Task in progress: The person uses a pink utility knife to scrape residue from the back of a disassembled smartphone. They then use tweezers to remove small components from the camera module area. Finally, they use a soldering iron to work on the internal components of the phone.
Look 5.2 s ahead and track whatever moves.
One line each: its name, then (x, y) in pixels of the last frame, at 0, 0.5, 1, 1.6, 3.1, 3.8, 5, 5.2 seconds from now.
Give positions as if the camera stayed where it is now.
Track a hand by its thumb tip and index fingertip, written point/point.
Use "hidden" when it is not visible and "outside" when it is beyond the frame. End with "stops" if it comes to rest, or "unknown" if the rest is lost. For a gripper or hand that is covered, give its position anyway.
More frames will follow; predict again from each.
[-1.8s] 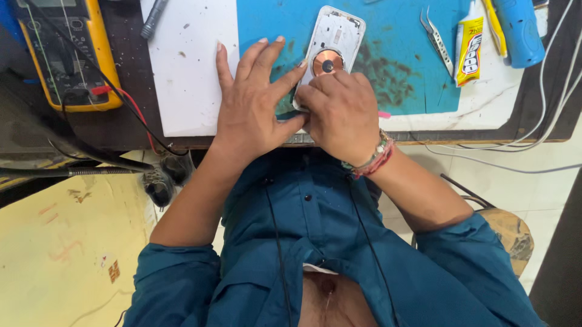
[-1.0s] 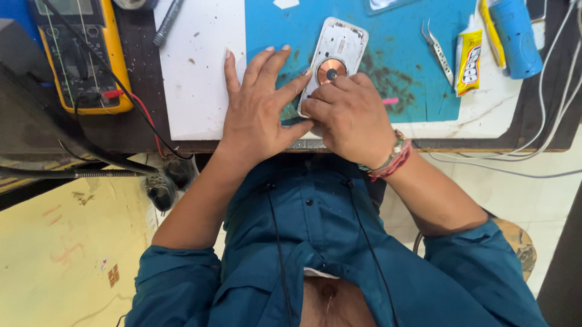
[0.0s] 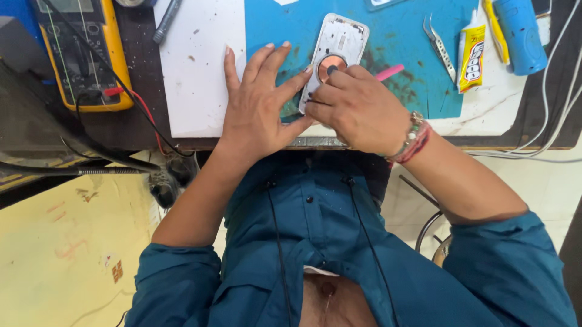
disassembled white smartphone with copper coil: (334, 68) (331, 70) (336, 72) (323, 80) (218, 5) (316, 73) stops
pink utility knife: (377, 77) (408, 84) (432, 93) (461, 104) (468, 90) (467, 80) (350, 155) (362, 150)
left hand: (314, 121)/(307, 72) (313, 122)/(304, 75) (255, 93)/(240, 98) (339, 83)/(305, 30) (173, 29)/outside (270, 79)/(255, 37) (315, 142)/(307, 143) (271, 115)/(272, 126)
right hand: (325, 122)/(307, 108) (365, 139)/(344, 130) (397, 74)/(394, 68) (395, 58)/(400, 54) (398, 56)/(409, 48) (398, 50)/(409, 46) (340, 161)/(346, 149) (351, 152)/(356, 144)

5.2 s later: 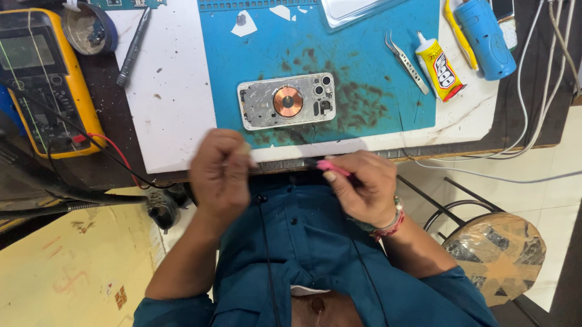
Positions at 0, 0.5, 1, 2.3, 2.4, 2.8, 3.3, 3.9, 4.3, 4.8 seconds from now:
pink utility knife: (337, 169) (381, 147) (392, 140) (342, 102) (342, 100) (335, 102) (338, 101) (334, 108) (332, 106) (326, 116)
left hand: (241, 147)/(244, 156) (223, 132)/(220, 135) (289, 134)/(265, 80) (296, 141)/(274, 108) stops
right hand: (328, 172)/(330, 164) (374, 155)/(382, 134) (363, 113)/(365, 105) (307, 80)/(308, 77) (306, 81)/(306, 78) (303, 81)/(303, 77) (305, 79)/(306, 78) (302, 83)/(300, 81) (300, 82)/(299, 80) (294, 82)/(297, 87)

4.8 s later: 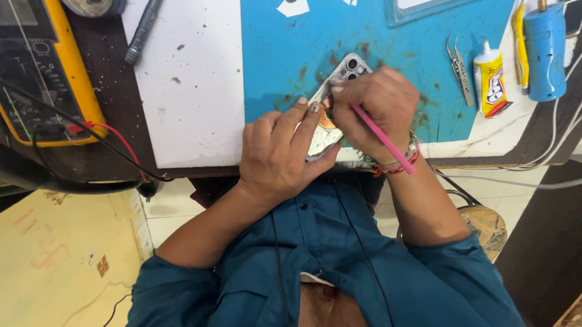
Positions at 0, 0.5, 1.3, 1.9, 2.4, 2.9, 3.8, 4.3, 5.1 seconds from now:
pink utility knife: (375, 130) (376, 131) (371, 128) (365, 147) (385, 201) (399, 176) (425, 130) (428, 112) (428, 115)
left hand: (332, 144)/(316, 107) (333, 144)/(315, 109) (332, 144)/(315, 108) (343, 156)/(299, 100) (321, 198)/(323, 188) (327, 182)/(323, 183) (335, 170)/(319, 119) (338, 169)/(322, 118) (339, 168)/(325, 117)
right hand: (340, 83)/(347, 93) (338, 90)/(344, 97) (332, 96)/(340, 106) (327, 119)/(327, 119) (329, 207)/(340, 192) (337, 186)/(340, 176) (349, 88)/(346, 73) (342, 86)/(339, 71) (347, 92)/(341, 75)

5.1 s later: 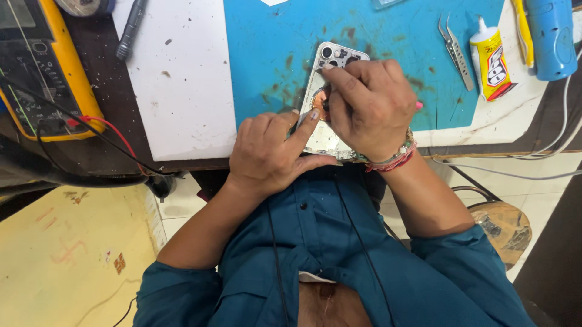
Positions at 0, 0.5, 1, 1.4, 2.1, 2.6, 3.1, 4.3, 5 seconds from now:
pink utility knife: (417, 105) (418, 104) (412, 100) (417, 102) (417, 90) (416, 100) (409, 105) (410, 126) (402, 144)
left hand: (331, 163)/(315, 112) (331, 164)/(315, 112) (330, 163)/(316, 112) (328, 164)/(316, 113) (329, 164)/(316, 113) (329, 163)/(315, 113) (327, 162)/(313, 112) (328, 162)/(311, 113) (323, 159)/(291, 96)
right hand: (336, 86)/(327, 68) (332, 85)/(323, 67) (329, 99)/(317, 86) (332, 87)/(323, 71) (330, 93)/(317, 78) (328, 95)/(318, 81) (324, 103)/(314, 92) (324, 112)/(312, 100) (319, 129)/(306, 111)

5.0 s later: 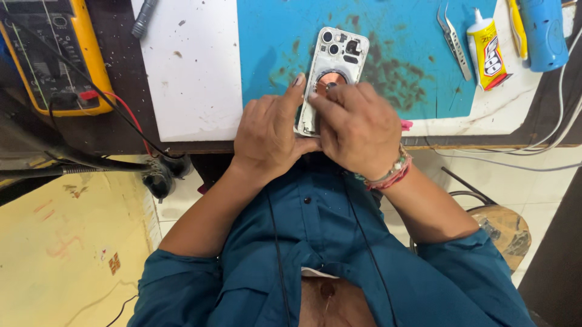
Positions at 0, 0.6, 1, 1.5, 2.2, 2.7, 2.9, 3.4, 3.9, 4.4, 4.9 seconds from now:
disassembled white smartphone with copper coil: (332, 84) (333, 82) (335, 82) (333, 84) (335, 80) (331, 82) (335, 83) (335, 83) (335, 83) (341, 97) (334, 96)
pink utility knife: (404, 124) (401, 134) (401, 129) (402, 120) (394, 122) (398, 106) (412, 123) (405, 115) (398, 108) (420, 114) (442, 126)
left hand: (327, 146)/(298, 77) (322, 142)/(299, 77) (320, 143)/(300, 78) (328, 141)/(301, 76) (320, 143)/(313, 91) (325, 141)/(310, 93) (328, 157)/(315, 113) (321, 139)/(311, 135) (316, 127)/(290, 81) (312, 146)/(321, 101) (303, 117)/(357, 47)
right hand: (324, 112)/(312, 93) (323, 125)/(310, 105) (322, 131)/(308, 113) (324, 138)/(310, 122) (325, 130)/(310, 116) (335, 134)/(317, 124) (337, 129)/(333, 119) (337, 140)/(333, 124) (408, 106)/(413, 86) (394, 88)/(404, 71) (420, 99)/(438, 83)

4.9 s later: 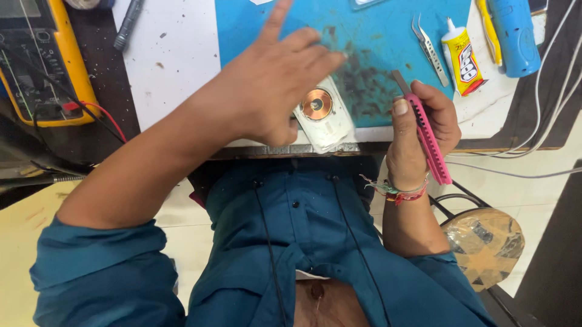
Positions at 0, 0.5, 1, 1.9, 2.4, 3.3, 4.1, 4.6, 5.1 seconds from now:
disassembled white smartphone with copper coil: (316, 103) (315, 68) (323, 51) (325, 50) stops
pink utility knife: (423, 129) (412, 118) (398, 123) (365, 135) (361, 141) stops
left hand: (288, 124)/(336, 55) (312, 115)/(269, 60) (307, 114)/(276, 58) (297, 110)/(303, 73) (300, 106)/(302, 71) stops
right hand: (401, 103)/(417, 87) (377, 87)/(382, 82) (369, 95)/(376, 91) (329, 108)/(333, 104) (325, 115)/(327, 113) (332, 108)/(336, 105) stops

